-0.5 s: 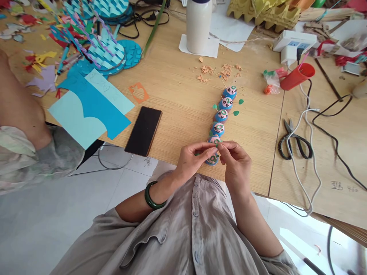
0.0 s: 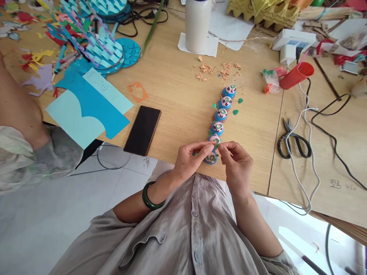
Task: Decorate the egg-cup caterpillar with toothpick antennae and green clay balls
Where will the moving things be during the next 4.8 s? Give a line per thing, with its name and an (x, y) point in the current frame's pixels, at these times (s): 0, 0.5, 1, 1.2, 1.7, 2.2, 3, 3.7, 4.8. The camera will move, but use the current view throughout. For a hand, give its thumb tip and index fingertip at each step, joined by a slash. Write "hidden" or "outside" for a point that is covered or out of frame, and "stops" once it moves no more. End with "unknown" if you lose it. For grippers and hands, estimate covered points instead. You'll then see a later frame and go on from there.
right hand: (218, 145)/(218, 148) (216, 145)/(216, 147) (213, 146)/(213, 148) (212, 146)/(211, 150) (212, 146)/(212, 149) (212, 146)/(212, 149) (216, 144)/(216, 148) stops

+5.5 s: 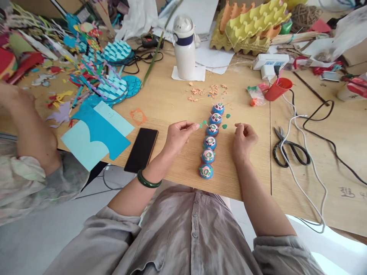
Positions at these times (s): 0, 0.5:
toothpick with green clay tip: (200, 126) (211, 111)
left hand: (201, 124)/(197, 128) (212, 111)/(208, 113)

